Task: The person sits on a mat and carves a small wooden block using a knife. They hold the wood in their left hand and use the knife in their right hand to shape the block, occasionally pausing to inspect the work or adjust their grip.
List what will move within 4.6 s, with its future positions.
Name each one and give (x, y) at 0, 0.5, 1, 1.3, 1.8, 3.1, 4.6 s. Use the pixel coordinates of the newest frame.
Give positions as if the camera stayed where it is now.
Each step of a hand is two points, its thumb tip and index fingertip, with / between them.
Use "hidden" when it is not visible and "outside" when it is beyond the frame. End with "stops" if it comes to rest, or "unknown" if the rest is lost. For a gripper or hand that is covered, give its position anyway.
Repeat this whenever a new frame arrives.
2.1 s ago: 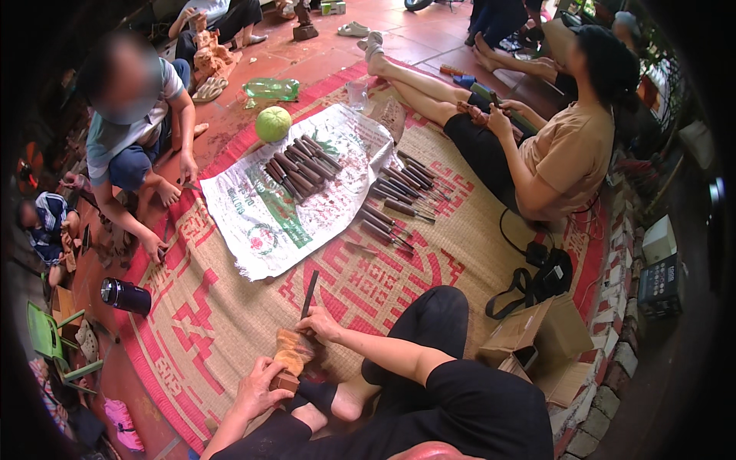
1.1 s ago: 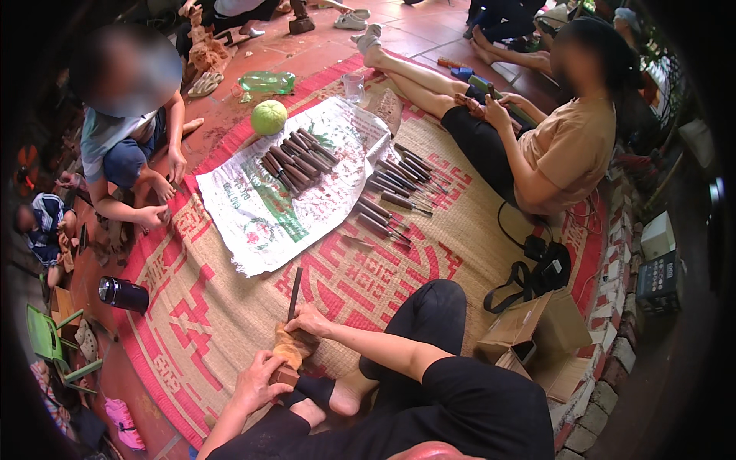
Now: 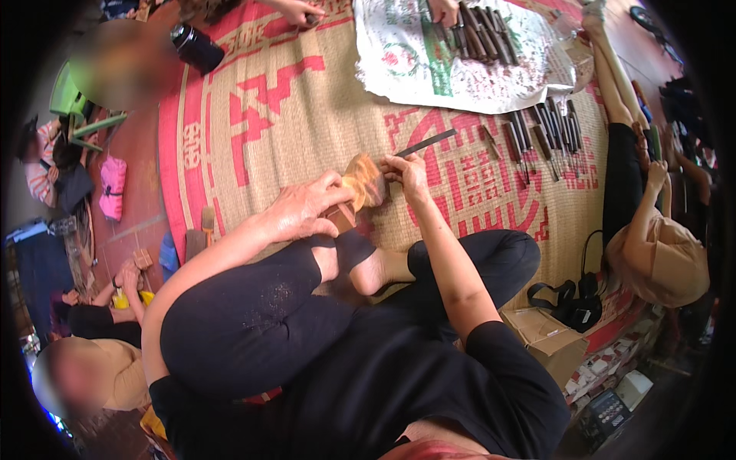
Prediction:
small carved wooden block: (358, 189) (350, 188) (343, 181) (350, 187) stops
flat dark carving knife: (419, 146) (417, 156) (426, 157) (425, 155) (413, 155) (415, 160) (421, 162)
left hand: (334, 234)/(351, 198) (335, 230)/(347, 193) (338, 216)/(334, 166) (329, 233)/(340, 182) (328, 235)/(346, 189) (323, 230)/(348, 186) (324, 229)/(343, 187)
right hand: (389, 155)/(388, 160) (409, 153)/(408, 152) (409, 160)/(409, 158) (404, 160)/(408, 158) (386, 165)/(388, 162) (394, 165)/(394, 165) (397, 169)/(399, 167)

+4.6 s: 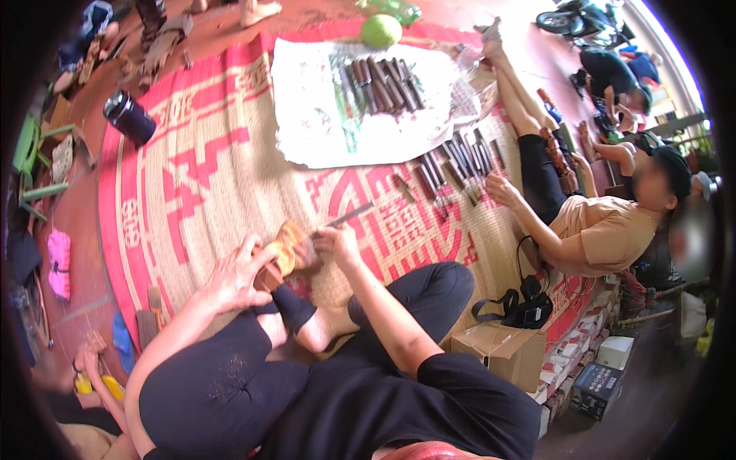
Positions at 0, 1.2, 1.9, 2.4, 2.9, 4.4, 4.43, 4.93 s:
left hand: (264, 298)/(275, 256) (270, 293)/(273, 246) (273, 289)/(270, 242) stops

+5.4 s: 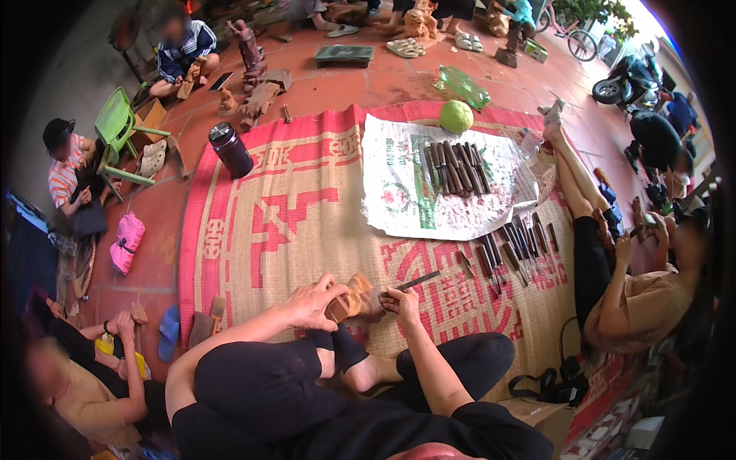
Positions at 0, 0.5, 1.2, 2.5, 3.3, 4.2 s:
flat dark carving knife: (412, 284) (402, 282) (408, 282) (410, 275) (397, 272) (386, 269)
right hand: (390, 288)/(391, 289) (381, 288)/(384, 289) (385, 285)/(388, 287) (384, 279)/(386, 281) (381, 276)/(384, 278) (372, 278)/(375, 279)

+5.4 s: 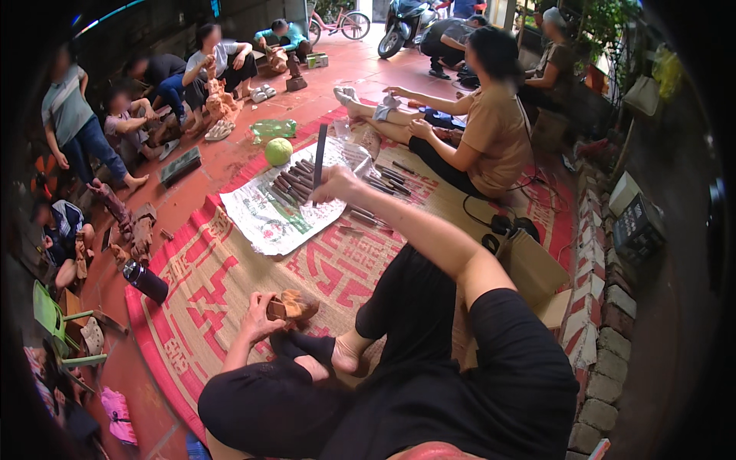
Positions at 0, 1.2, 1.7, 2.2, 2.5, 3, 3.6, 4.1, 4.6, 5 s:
small carved wooden block: (292, 307) (279, 300) (244, 279) (263, 255) (274, 268) (282, 282) (281, 282) (273, 280) stops
flat dark carving knife: (319, 163) (323, 302) (323, 302) (323, 302) (323, 302) (317, 316) (324, 312) (304, 222) (286, 212) (286, 215)
left hand: (283, 325)/(272, 294) (272, 313)/(254, 291) (227, 295)/(217, 261) (242, 270)/(242, 236) (260, 284)/(261, 256) (272, 301)/(275, 275) (275, 301)/(277, 270) (279, 268)/(276, 245) (271, 198)/(274, 201) (258, 208)/(261, 208)
right hand: (311, 198)/(316, 194) (338, 221)/(332, 218) (372, 221)/(372, 216) (355, 241)/(351, 238) (335, 260)/(331, 257) (329, 317)/(321, 311) (333, 304)/(333, 303) (316, 241)/(316, 234) (304, 230)/(301, 223) (307, 235)/(305, 225)

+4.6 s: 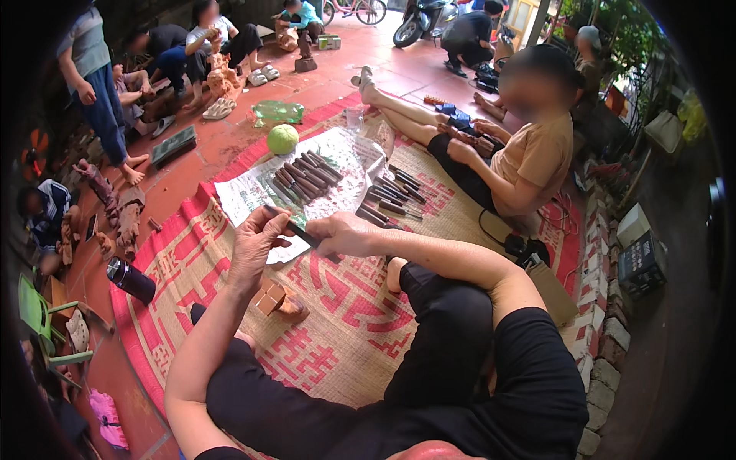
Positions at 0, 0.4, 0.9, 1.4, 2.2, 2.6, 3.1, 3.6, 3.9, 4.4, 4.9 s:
flat dark carving knife: (301, 232) (301, 237) (301, 243) (300, 246) (301, 244) (300, 241) (302, 236) (306, 232) (308, 232) (307, 223) (342, 212)
left hand: (283, 214)/(286, 216) (266, 226)/(269, 224) (261, 228)/(268, 234) (255, 245)/(255, 253) (254, 248)/(258, 254) (251, 248)/(256, 255) (253, 246)/(257, 254) (262, 250)/(267, 256) (264, 252)/(270, 258) (262, 249)/(265, 256) (297, 247)/(299, 254)
right hand: (321, 254)/(317, 244) (324, 260)/(321, 246) (330, 256)/(328, 246) (335, 250)/(335, 244) (341, 246)/(337, 237) (339, 238)/(330, 229) (341, 228)/(334, 220) (344, 212)/(344, 204) (347, 211)/(347, 204) (340, 219)/(330, 191) (317, 250)/(308, 238)

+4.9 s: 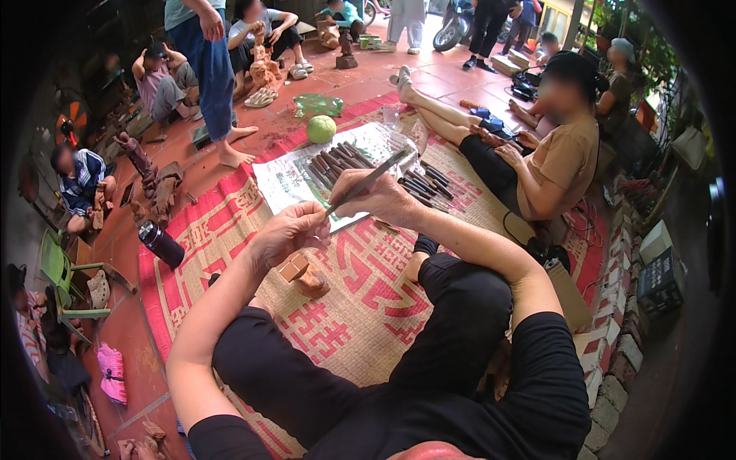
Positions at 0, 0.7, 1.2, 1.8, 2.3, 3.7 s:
flat dark carving knife: (366, 183) (374, 199) (375, 201) (377, 203) (385, 176) (376, 185)
left hand: (324, 212)/(324, 219) (325, 222)/(327, 230) (325, 230)/(326, 236) (325, 229)/(327, 238) (321, 228)/(315, 242) (348, 232)/(349, 228)
right hand: (341, 215)/(333, 203) (348, 226)/(347, 218) (348, 230)/(348, 221) (349, 232)/(349, 223) (357, 204)/(357, 200) (349, 218)/(350, 215)

